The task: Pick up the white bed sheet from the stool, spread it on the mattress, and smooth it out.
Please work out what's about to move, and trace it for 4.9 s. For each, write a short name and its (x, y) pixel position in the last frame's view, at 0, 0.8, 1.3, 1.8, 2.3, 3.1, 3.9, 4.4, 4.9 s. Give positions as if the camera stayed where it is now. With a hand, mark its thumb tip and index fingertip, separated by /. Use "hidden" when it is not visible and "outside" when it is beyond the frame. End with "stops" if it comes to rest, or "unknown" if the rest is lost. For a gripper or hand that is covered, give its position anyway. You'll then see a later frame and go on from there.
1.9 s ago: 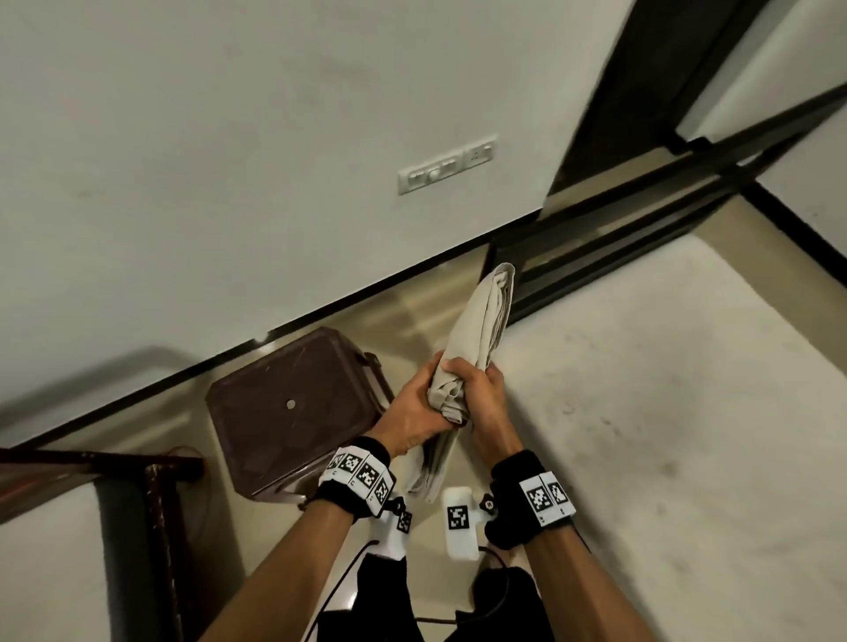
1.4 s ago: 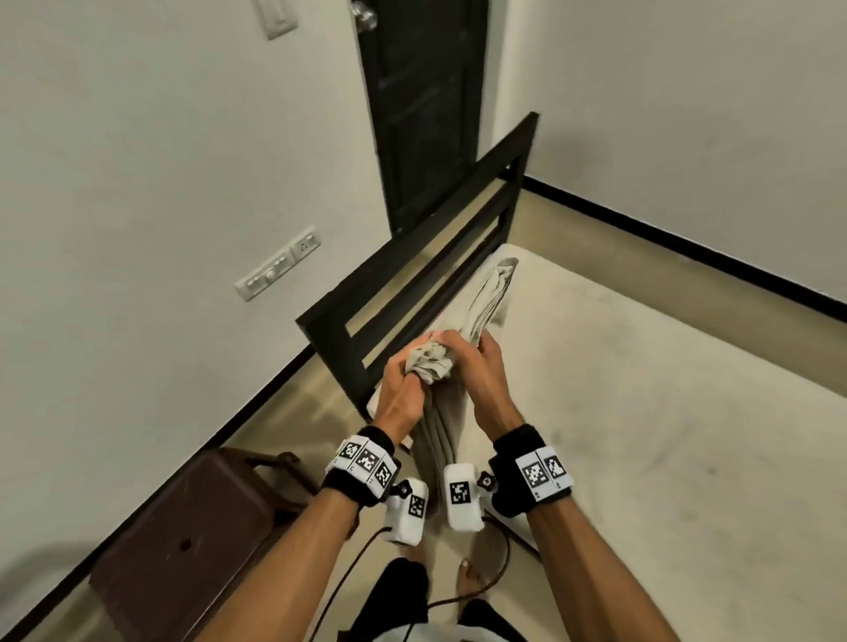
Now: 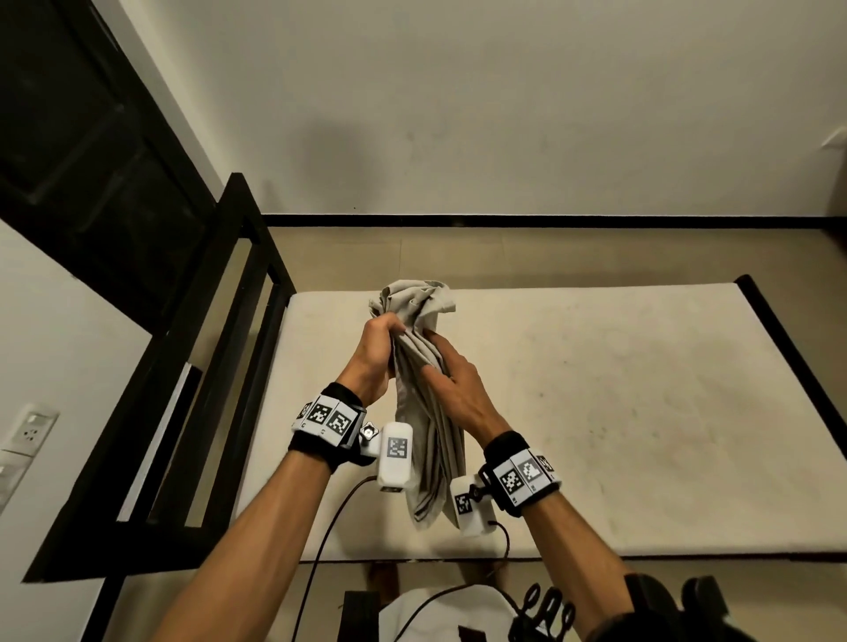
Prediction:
off-white bed sheet: (423, 390) (513, 340) (499, 331) (469, 360) (458, 369) (565, 412) (576, 378) (570, 399) (574, 405)
left hand: (405, 328)/(424, 331) (536, 328)/(503, 314) (502, 326)/(491, 310) (455, 308)/(444, 326) (379, 306)/(375, 306) (490, 346)/(479, 347) (539, 320)/(530, 317) (539, 355)/(536, 353) (537, 344)/(532, 340)
right hand: (425, 363)/(419, 332) (536, 314)/(515, 305) (521, 299)/(496, 303) (484, 324)/(475, 312) (571, 357)/(567, 342) (656, 426)/(647, 416) (634, 451)/(635, 445) (618, 455)/(621, 449) (623, 460)/(626, 457)

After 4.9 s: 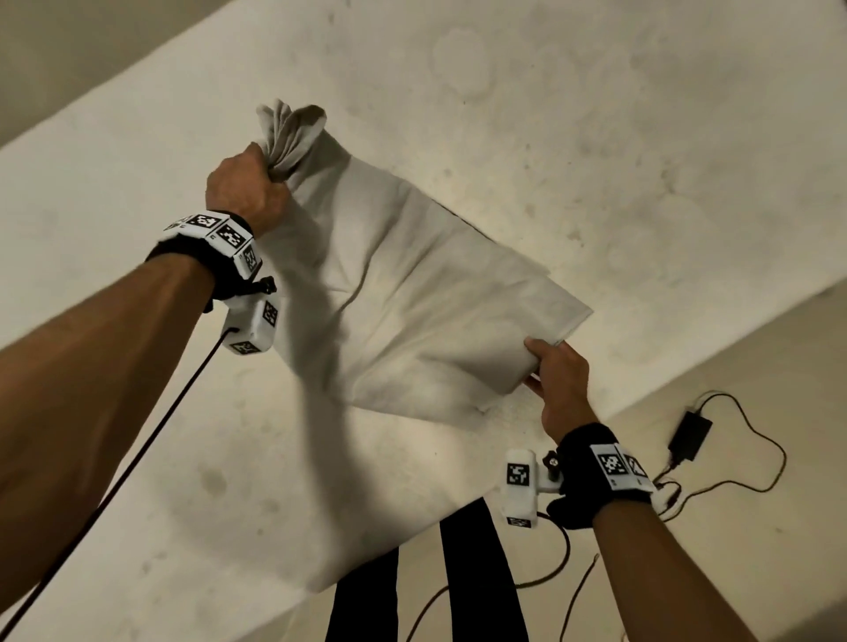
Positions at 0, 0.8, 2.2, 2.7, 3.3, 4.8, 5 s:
off-white bed sheet: (404, 285) (381, 281) (128, 37) (160, 109) (307, 314) (246, 337) (180, 379)
left hand: (268, 181)/(256, 173) (463, 404)/(456, 394) outside outside (332, 469)/(334, 480) (187, 486)/(195, 472) (106, 585)/(119, 570)
right hand: (525, 343)/(530, 336) (522, 336)/(533, 337) outside (321, 155)/(295, 116) (494, 398)/(492, 400) (239, 436)/(259, 417) (145, 486)/(171, 447)

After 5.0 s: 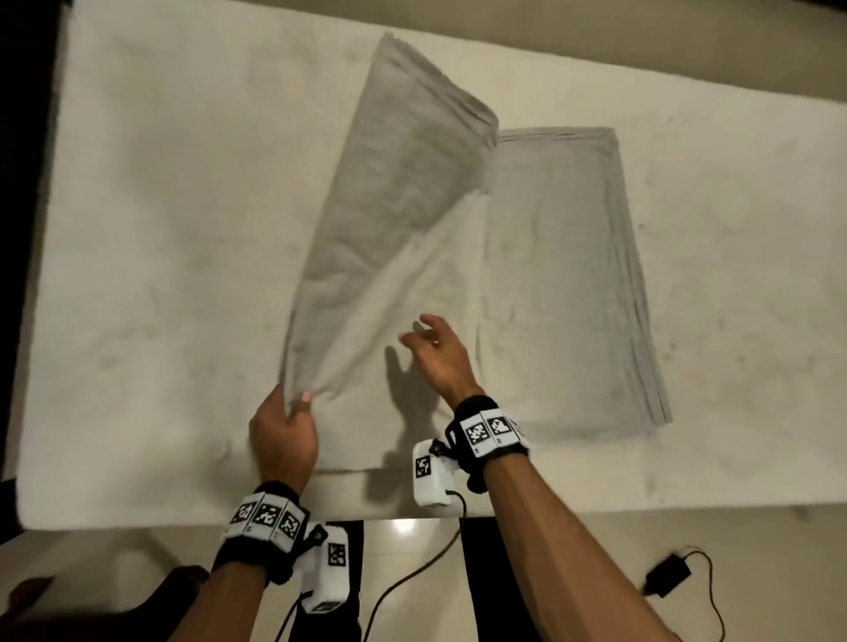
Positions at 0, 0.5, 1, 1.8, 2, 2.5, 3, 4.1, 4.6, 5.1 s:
off-white bed sheet: (476, 271) (439, 287) (440, 285) (527, 299) (517, 300) (458, 280) (442, 275) (492, 251) outside (769, 145)
left hand: (310, 391)/(310, 387) (290, 436)/(268, 420) (439, 428)/(444, 423) (623, 430)/(608, 396) (637, 392)/(612, 381) (466, 347)/(459, 348) (458, 340)/(441, 342) (645, 269)/(653, 273) outside outside
right hand: (410, 332)/(423, 316) (386, 379)/(397, 365) (550, 408)/(554, 407) (643, 403)/(657, 407) (622, 390)/(620, 381) (593, 408)/(593, 423) (548, 364)/(557, 370) (638, 280)/(594, 273) outside outside

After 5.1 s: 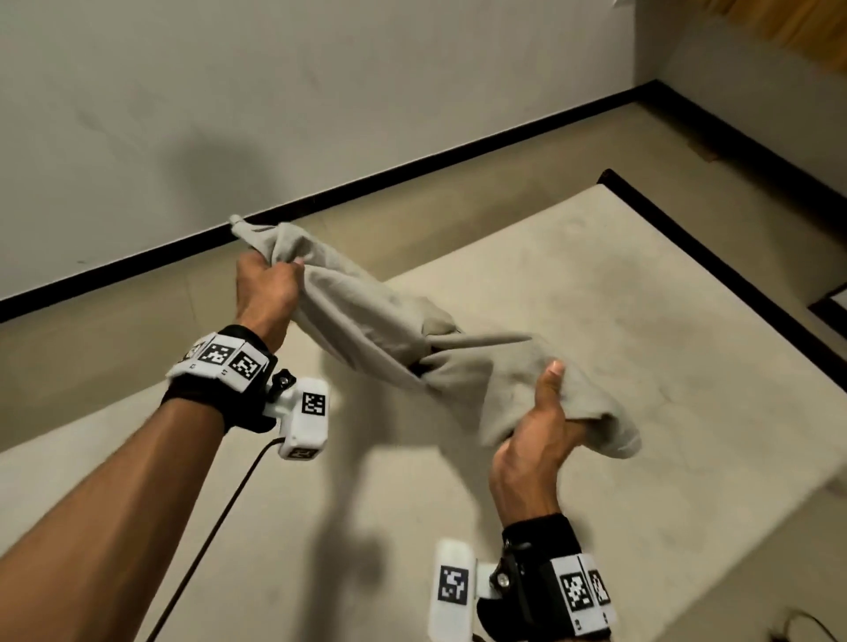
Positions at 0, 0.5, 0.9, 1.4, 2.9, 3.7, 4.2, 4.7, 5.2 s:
off-white bed sheet: (423, 351) (451, 375) (569, 238) (622, 214) (472, 382) (607, 413) (591, 398) hidden hidden
left hand: (298, 264)/(303, 243) (351, 306)/(356, 295) (405, 30)/(422, 21) outside (474, 544)/(508, 475) (569, 544)/(589, 559) (322, 603)/(406, 486) unknown
right hand: (557, 359)/(555, 369) (539, 384)/(517, 389) (795, 205)/(748, 210) outside (490, 522)/(465, 524) (670, 542)/(579, 545) (675, 431)/(728, 397) outside/(802, 414) outside

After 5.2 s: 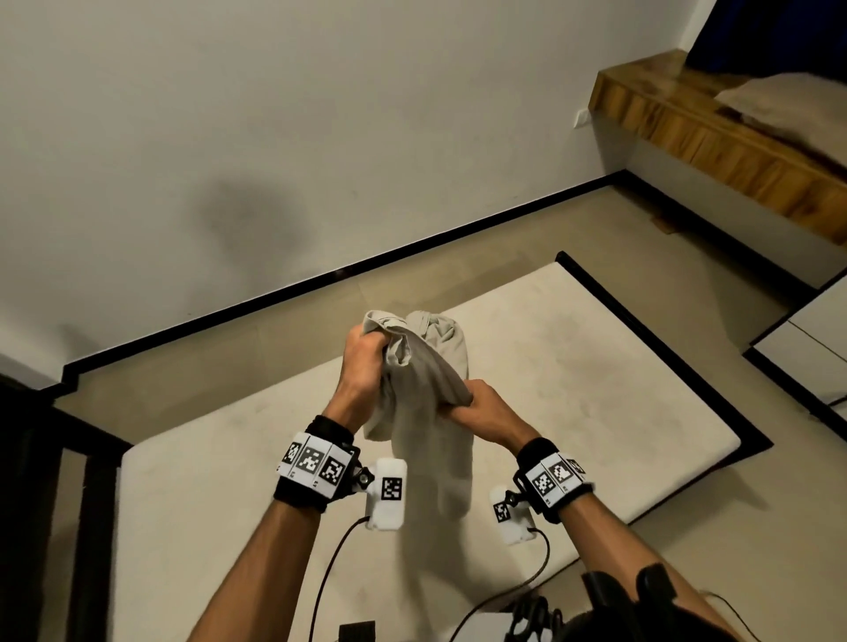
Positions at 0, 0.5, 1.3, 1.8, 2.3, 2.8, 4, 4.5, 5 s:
off-white bed sheet: (423, 384) (444, 347) (474, 396) (448, 277) (416, 83) (465, 234) (529, 384) (555, 425) (559, 442)
left hand: (390, 341)/(405, 342) (452, 302)/(435, 280) (428, 415)/(411, 418) (408, 203)/(405, 199) outside (443, 192)/(449, 185) (543, 466)/(532, 478) (592, 575)/(589, 587) (614, 617)/(595, 634)
right hand: (444, 412)/(450, 412) (518, 311)/(517, 312) (607, 387)/(594, 394) (545, 180)/(530, 188) outside (640, 145)/(626, 131) (732, 393)/(709, 387) (790, 466)/(762, 460) (792, 517)/(766, 509)

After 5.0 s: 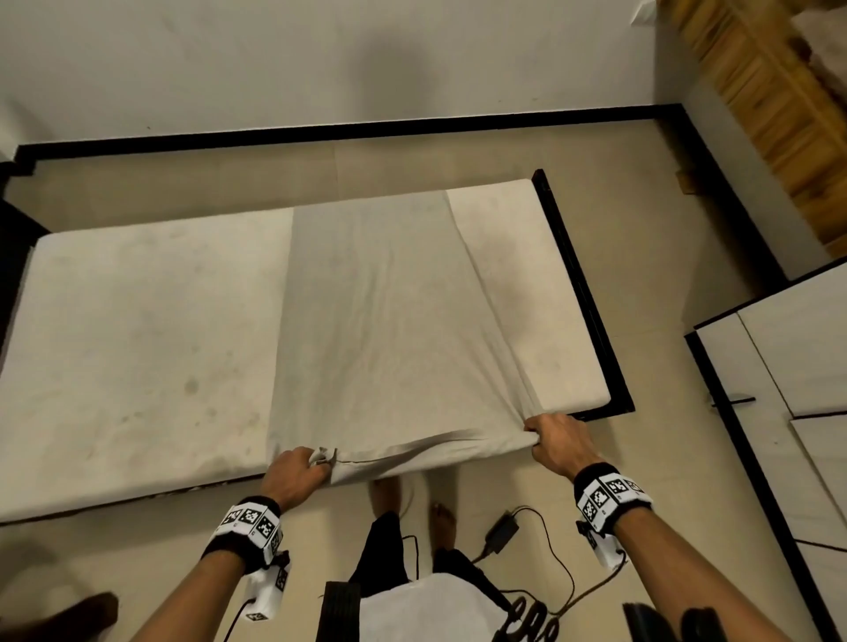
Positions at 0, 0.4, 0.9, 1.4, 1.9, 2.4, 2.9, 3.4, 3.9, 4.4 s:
off-white bed sheet: (390, 331) (403, 344) (411, 352) (405, 358) (403, 356) (410, 374) (405, 354) (405, 354) (407, 352) (413, 356)
left hand: (328, 466)/(315, 475) (353, 501)/(341, 516) (352, 538)/(348, 549) (338, 567)/(344, 553) (341, 558)/(351, 546) (365, 565)/(373, 550) (389, 546)/(389, 543) (420, 476)/(415, 479) (446, 444)/(444, 446) (473, 442)/(467, 438)
right hand: (542, 446)/(530, 436) (560, 469)/(546, 457) (558, 484)/(547, 473) (535, 499)/(535, 492) (524, 506)/(526, 502) (518, 510)/(519, 505) (511, 488)/(513, 483) (495, 431)/(506, 425) (497, 424)/(506, 426) (474, 429)/(476, 429)

